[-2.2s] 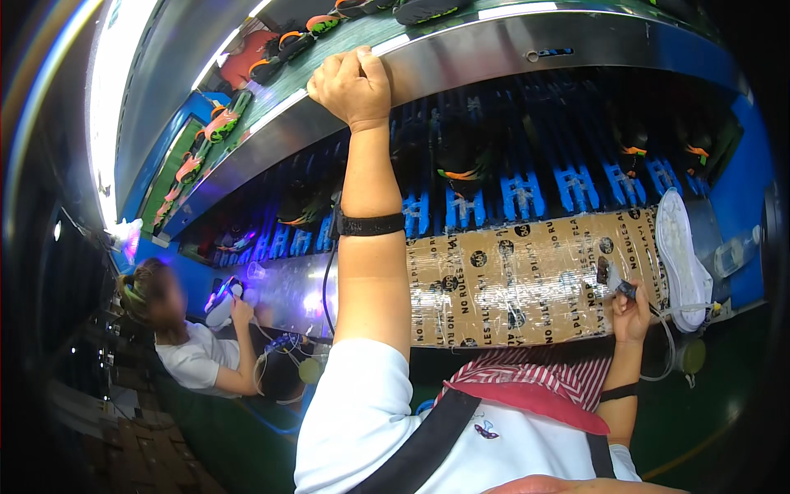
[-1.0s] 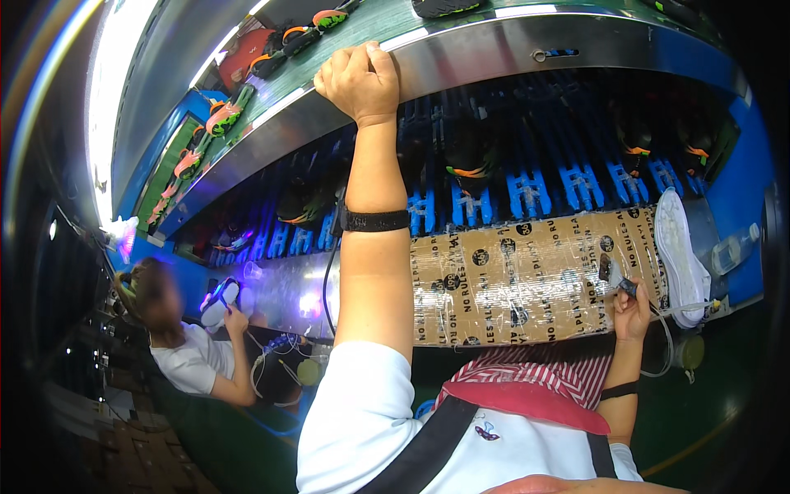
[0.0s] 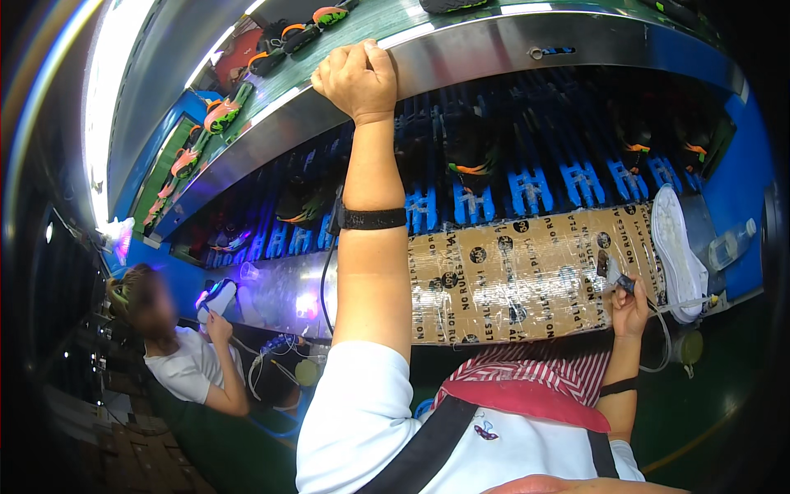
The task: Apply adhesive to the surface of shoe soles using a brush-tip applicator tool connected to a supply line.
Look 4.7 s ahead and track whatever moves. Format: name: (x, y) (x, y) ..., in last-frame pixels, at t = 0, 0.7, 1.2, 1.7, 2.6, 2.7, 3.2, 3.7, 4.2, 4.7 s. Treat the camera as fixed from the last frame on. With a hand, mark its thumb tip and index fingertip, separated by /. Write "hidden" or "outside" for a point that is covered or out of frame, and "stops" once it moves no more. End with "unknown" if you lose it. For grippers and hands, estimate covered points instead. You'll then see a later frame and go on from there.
brush-tip glue applicator: (622, 282) (623, 283) (624, 283) (623, 284) (621, 281) (621, 281) (625, 280) (621, 280) (622, 275) (648, 298)
black sole with orange-green rim: (226, 111) (226, 111) (226, 111) (226, 111) (226, 111) (226, 111) (234, 102) (235, 101) (222, 104) (448, 198)
left hand: (373, 45)/(371, 48) (372, 47)/(370, 48) (372, 48)/(370, 49) (371, 48)/(369, 49) (285, 69)/(251, 66) (273, 79)/(235, 79) (234, 117)/(199, 115) (232, 113)/(201, 108) (216, 120)/(207, 125) (420, 315)/(413, 305)
right hand: (639, 283)/(631, 275) (638, 283)/(632, 278) (638, 283)/(631, 278) (639, 284)/(632, 278) (636, 282)/(629, 276) (636, 281)/(629, 275) (638, 281)/(631, 275) (636, 278)/(629, 273) (637, 279)/(631, 273) (662, 303)/(652, 292)

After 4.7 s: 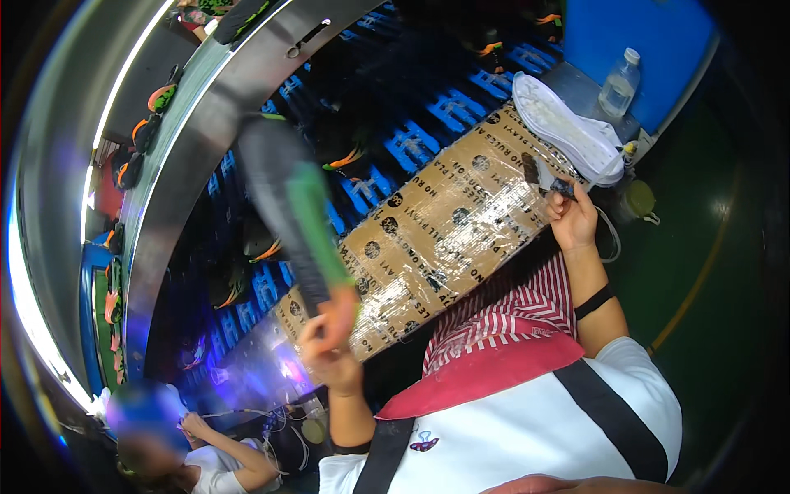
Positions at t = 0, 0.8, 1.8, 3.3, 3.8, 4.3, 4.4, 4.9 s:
brush-tip glue applicator: (560, 186) (532, 238) (496, 240) (445, 319) (450, 317) (452, 301) (457, 295) (445, 318)
black sole with orange-green rim: (299, 222) (413, 242) (428, 256) (428, 252) (422, 252) (407, 253) stops
left hand: (339, 335)/(324, 332) (399, 259)/(426, 242) (415, 278)/(455, 264) (422, 291)/(458, 278) (417, 289)/(454, 277) (398, 289)/(435, 268) stops
right hand: (578, 184)/(562, 179) (544, 238)/(535, 228) (517, 225)/(498, 228) (442, 316)/(441, 304) (447, 317)/(444, 300) (451, 310)/(450, 296) (455, 303)/(453, 286) (444, 323)/(441, 309)

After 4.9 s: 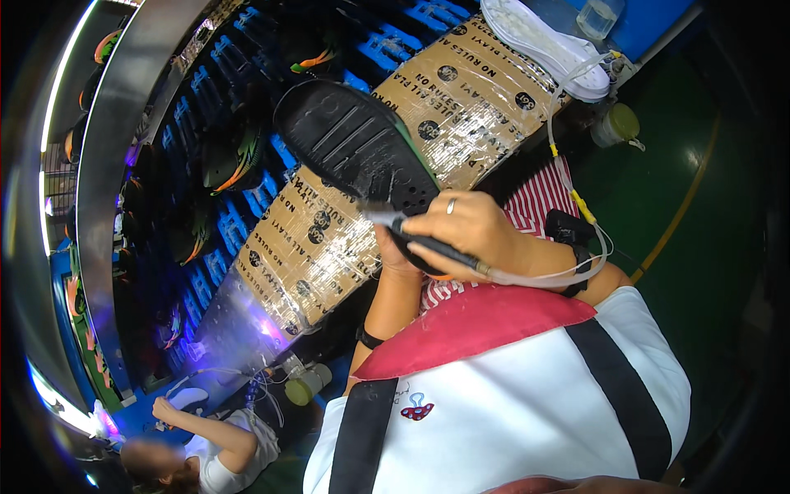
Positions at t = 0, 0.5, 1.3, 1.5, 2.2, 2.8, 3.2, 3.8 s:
brush-tip glue applicator: (422, 240) (423, 261) (434, 242) (445, 269) (449, 264) (441, 246) (441, 247) (461, 208)
black sole with orange-green rim: (367, 169) (344, 170) (309, 165) (311, 164) (405, 157) (443, 163) (445, 170) (336, 146)
left hand: (365, 218)/(407, 184) (347, 216)/(392, 169) (306, 218)/(355, 159) (304, 221)/(350, 168) (357, 180)/(388, 163) (397, 178)/(415, 167) (402, 179)/(420, 175) (323, 175)/(343, 155)
right hand: (422, 246)/(417, 229) (424, 272)/(413, 251) (434, 264)/(418, 241) (442, 279)/(423, 260) (455, 277)/(437, 262) (447, 262)/(430, 248) (443, 262)/(428, 246) (469, 225)/(455, 206)

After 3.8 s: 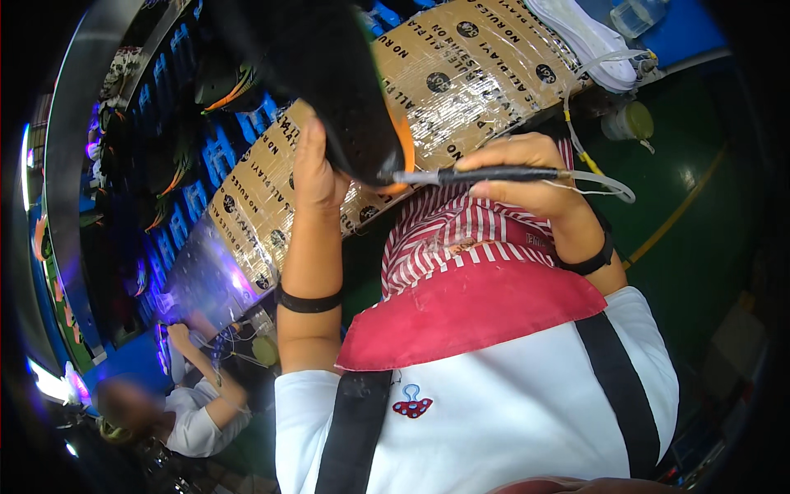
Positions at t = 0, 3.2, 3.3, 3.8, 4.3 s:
brush-tip glue applicator: (469, 175) (421, 152) (413, 163) (398, 214) (418, 213)
black sole with orange-green rim: (333, 86) (360, 122) (356, 116) (335, 106) (286, 109)
left hand: (313, 117)/(339, 97) (332, 183)/(381, 136) (331, 180)/(382, 135) (329, 151)/(373, 106) (285, 150)/(344, 95)
right hand: (475, 196)/(463, 172) (414, 172)/(413, 140) (407, 177)/(406, 146) (399, 223)/(390, 196) (417, 248)/(403, 220)

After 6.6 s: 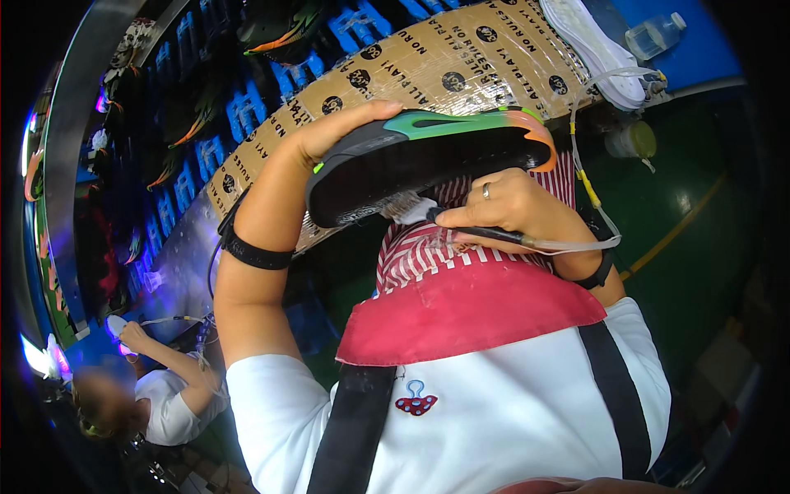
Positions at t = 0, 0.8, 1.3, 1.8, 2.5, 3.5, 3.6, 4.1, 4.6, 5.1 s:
brush-tip glue applicator: (454, 222) (469, 206) (487, 158) (472, 145) (539, 111) (552, 132) (551, 133) (523, 132) (521, 119) (586, 108)
black sole with orange-green rim: (430, 158) (398, 156) (424, 152) (415, 141) (371, 87) hidden hidden hidden hidden hidden
black sole with orange-green rim: (35, 177) (35, 177) (35, 177) (35, 177) (35, 177) (35, 177) (35, 177) hidden hidden (343, 125)
left hand: (396, 99)/(411, 127) (349, 97)/(369, 122) (367, 123)/(399, 129) (355, 122)/(403, 121) (295, 199)/(251, 146) unknown
right hand: (463, 235)/(448, 221) (474, 224)/(463, 205) (481, 168)/(475, 151) (465, 153)/(470, 134) (537, 118)/(533, 104) (553, 137)/(549, 123) (555, 138)/(551, 125) (526, 135)/(522, 123) (527, 120)/(521, 107) (600, 117)/(595, 101)

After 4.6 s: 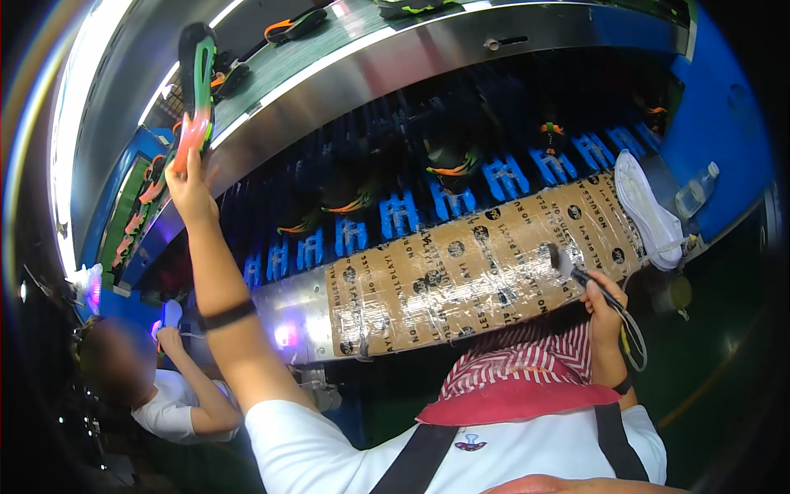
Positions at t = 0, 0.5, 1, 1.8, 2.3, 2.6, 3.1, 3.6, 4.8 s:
brush-tip glue applicator: (588, 282) (633, 272) (608, 284) (567, 290) (539, 306) (532, 325) (540, 311) (519, 328) (523, 347)
black sole with orange-green rim: (195, 96) (466, 264) (493, 268) (508, 279) (506, 277) (503, 273) (492, 266) (478, 255) (455, 241)
left hand: (190, 151)/(188, 152) (436, 331)/(417, 324) (465, 287)/(493, 284) (490, 288)/(528, 281) (491, 302)/(524, 296) (490, 300)/(525, 302) (473, 290)/(509, 283) (462, 281)/(502, 271) (434, 269)/(484, 248)
right hand: (591, 283)/(589, 273) (641, 278)/(640, 266) (612, 289)/(612, 276) (561, 297)/(566, 281) (535, 314)/(540, 297) (533, 325)/(536, 310) (535, 322)/(541, 306) (518, 330)/(524, 313) (518, 359)/(514, 341)

